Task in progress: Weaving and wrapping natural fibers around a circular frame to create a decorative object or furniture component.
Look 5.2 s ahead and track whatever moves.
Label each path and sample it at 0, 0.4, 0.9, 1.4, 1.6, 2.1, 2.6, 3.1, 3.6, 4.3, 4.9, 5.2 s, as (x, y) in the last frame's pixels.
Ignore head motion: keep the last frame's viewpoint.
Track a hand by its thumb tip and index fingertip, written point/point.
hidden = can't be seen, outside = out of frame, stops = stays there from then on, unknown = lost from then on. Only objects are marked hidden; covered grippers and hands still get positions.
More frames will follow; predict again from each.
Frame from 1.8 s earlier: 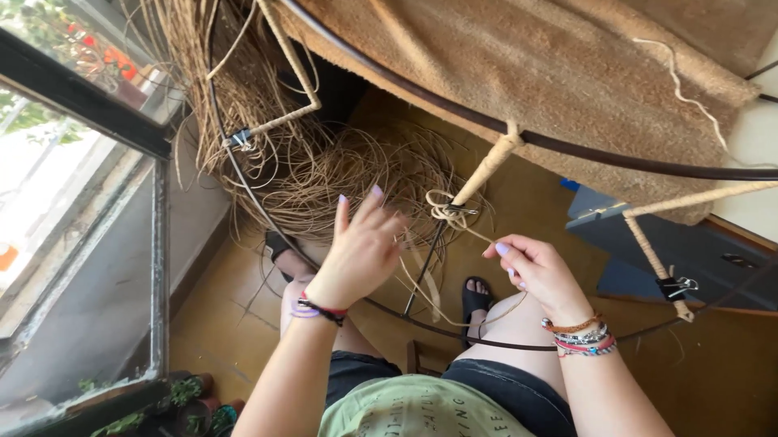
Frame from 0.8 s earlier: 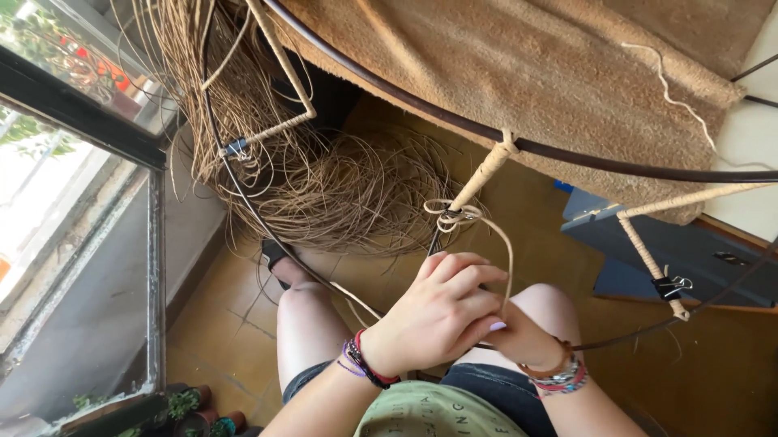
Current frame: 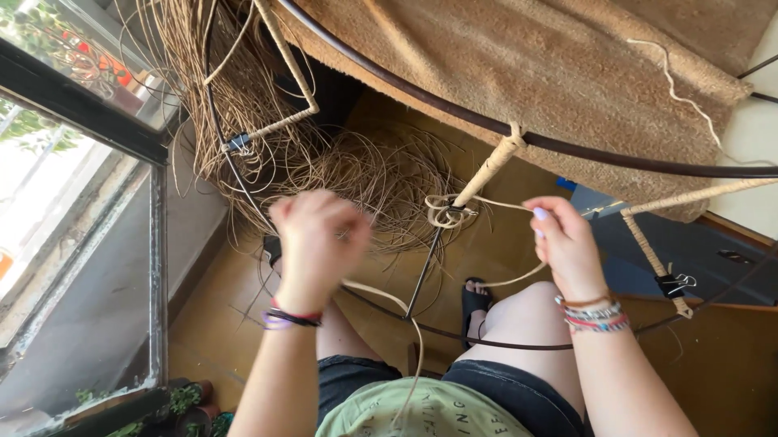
long tan cane strip: (517, 278) (445, 232) (527, 225) (499, 289) (483, 278) (455, 261) (476, 262) (486, 287) (484, 269) (492, 279) (429, 249) (462, 248)
left hand: (366, 219)/(355, 233) (443, 256)/(434, 272) (440, 265)/(428, 268) (386, 234)/(383, 245) (256, 177)/(281, 208) (436, 223)/(440, 208) (505, 313)/(513, 297) (410, 248)/(389, 271) (399, 240)/(377, 251) (411, 231)/(414, 218) (407, 276)/(396, 286) (453, 287)/(454, 257)
right hand: (539, 213)/(528, 203) (480, 216)/(478, 190) (543, 243)/(537, 271) (542, 235)/(519, 233) (541, 230)/(531, 223) (456, 215)/(450, 212) (467, 335)/(457, 330) (551, 237)/(528, 246) (552, 220)/(536, 230) (545, 215)/(535, 220) (454, 278)/(447, 262) (462, 286)/(444, 294)

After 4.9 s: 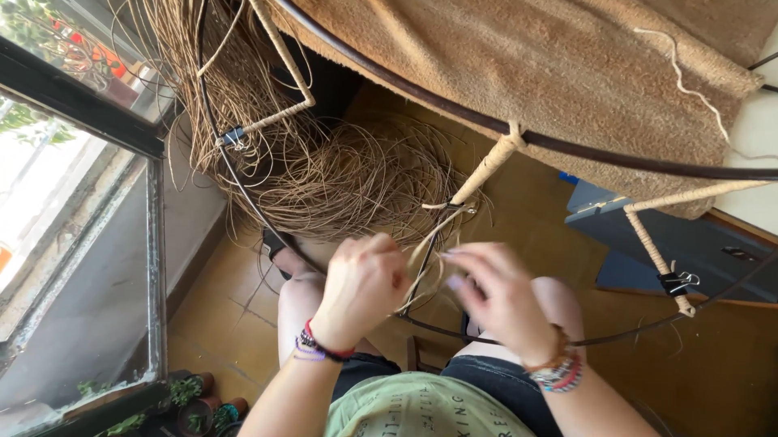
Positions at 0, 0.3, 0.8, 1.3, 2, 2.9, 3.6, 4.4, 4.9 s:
long tan cane strip: (425, 246) (458, 246) (392, 308) (429, 245) (435, 260) (449, 242) (450, 285) (473, 262) (426, 235)
left hand: (403, 274)/(392, 284) (448, 287)/(450, 256) (400, 196)/(387, 203) (399, 226)/(385, 230) (416, 249)/(403, 258) (462, 256)/(441, 278) (425, 239)/(407, 258) (415, 280)/(397, 281) (443, 250)/(437, 264)
right hand: (451, 276)/(444, 260) (459, 284)/(440, 292) (466, 252)/(462, 214) (419, 288)/(412, 283) (513, 287)/(511, 269) (480, 285)/(471, 282) (509, 265)/(492, 258) (511, 267)/(504, 233) (443, 288)/(442, 244)

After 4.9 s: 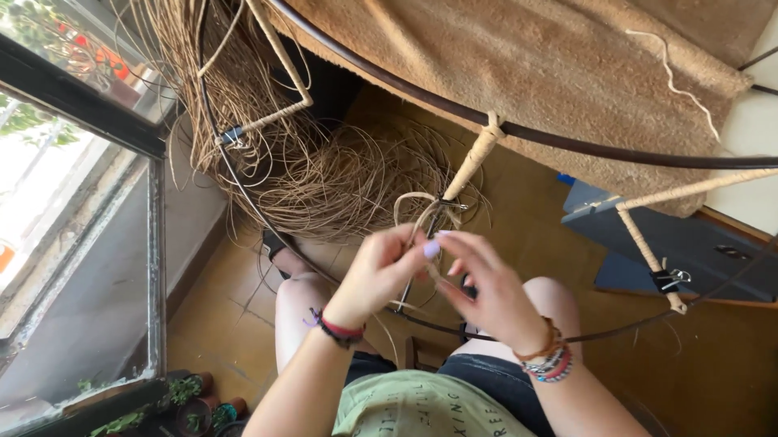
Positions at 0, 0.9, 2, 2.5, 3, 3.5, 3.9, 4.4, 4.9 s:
long tan cane strip: (422, 231) (448, 263) (422, 226) (424, 252) (401, 259) (428, 275) (427, 228) (405, 247) (383, 155)
black binder clip: (445, 203) (445, 203) (481, 193) (459, 186) stops
left hand: (438, 245)/(432, 259) (350, 213)/(352, 196) (416, 217)/(422, 221) (419, 234)/(419, 238) (470, 310)/(465, 316) (458, 207)/(462, 192) (436, 247)/(429, 245) (386, 285)/(374, 300) (282, 166)/(231, 132)
right hand: (438, 284)/(438, 239) (501, 253)/(501, 267) (496, 202)/(499, 192) (467, 209)/(483, 175) (485, 243)/(459, 234) (484, 169)/(489, 173) (463, 197)/(464, 182) (450, 214)/(439, 213) (456, 218)/(445, 214)

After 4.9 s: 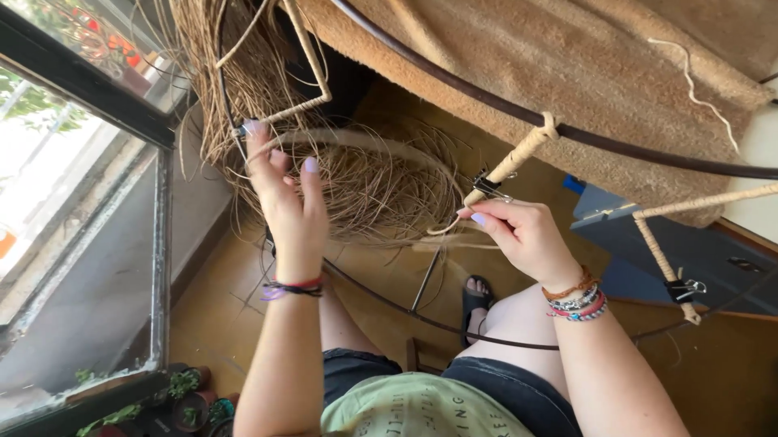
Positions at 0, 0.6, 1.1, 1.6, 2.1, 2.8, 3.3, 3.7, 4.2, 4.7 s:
long tan cane strip: (407, 152) (462, 246) (453, 244) (445, 253) (440, 250) (452, 244) (474, 256) (396, 304) (473, 239) (465, 238)
left hand: (304, 158)/(255, 122) (442, 216)/(474, 214) (436, 248)/(424, 246) (414, 257)/(403, 259) (521, 269)/(518, 260) (477, 210)/(482, 197) (474, 277)/(474, 278) (368, 235)/(368, 241) (450, 222)/(471, 176) (456, 254)/(453, 259)
right hand: (476, 218)/(465, 213) (476, 217)/(464, 214) (474, 212)/(463, 209) (476, 212)/(464, 209) (477, 213)/(466, 209) (503, 162)/(508, 179) (477, 233)/(455, 232) (471, 214)/(462, 212) (510, 209)/(500, 201) (484, 210)/(481, 210)

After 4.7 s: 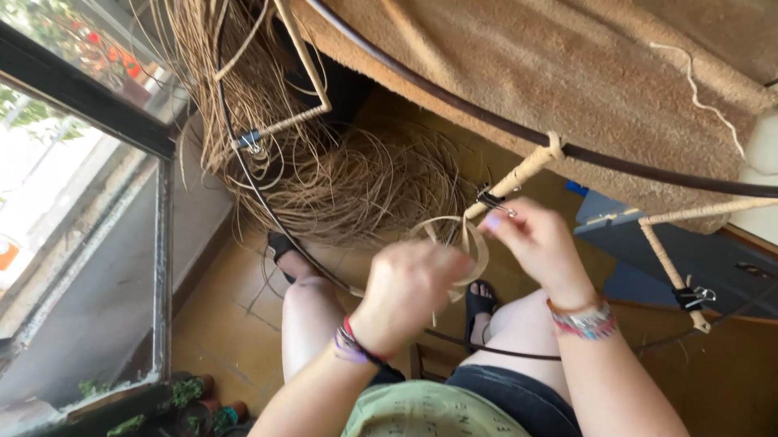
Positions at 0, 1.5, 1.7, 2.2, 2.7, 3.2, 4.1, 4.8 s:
long tan cane strip: (468, 249) (468, 244) (438, 260) (426, 274) (425, 209) (458, 259) (434, 283) (444, 246)
left hand: (460, 266)/(457, 271) (463, 279)/(467, 274) (497, 351)/(495, 344) (398, 243)/(384, 209) (405, 187)/(383, 148) (419, 234)/(422, 230) (459, 257)/(451, 250) (495, 310)/(492, 309)
right hand: (487, 219)/(484, 219) (476, 231)/(471, 233) (478, 242)/(457, 226) (477, 230)/(464, 225) (478, 232)/(467, 228) (475, 227)/(466, 227) (475, 225)/(466, 226) (482, 222)/(472, 223)

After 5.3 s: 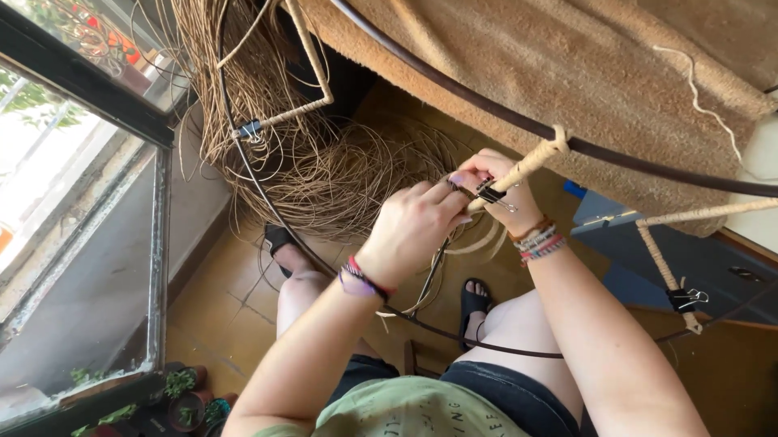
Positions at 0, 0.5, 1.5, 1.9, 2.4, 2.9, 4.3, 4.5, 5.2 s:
long tan cane strip: (474, 246) (446, 247) (454, 277) (463, 253) (446, 244) (441, 209) (442, 223) (445, 238) (462, 226)
left hand: (460, 220)/(456, 210) (475, 318)/(460, 325) (465, 229)/(473, 192) (463, 224)/(449, 217) (483, 327)/(462, 324) (411, 227)/(416, 172) (450, 238)/(444, 237) (480, 300)/(472, 317) (463, 229)/(482, 206)
right hand: (452, 173)/(455, 177) (479, 243)/(459, 224) (489, 229)/(478, 221) (450, 185)/(447, 183) (475, 232)/(452, 228) (476, 229)/(465, 226) (486, 223)/(483, 213) (482, 250)/(459, 228) (515, 200)/(512, 198)

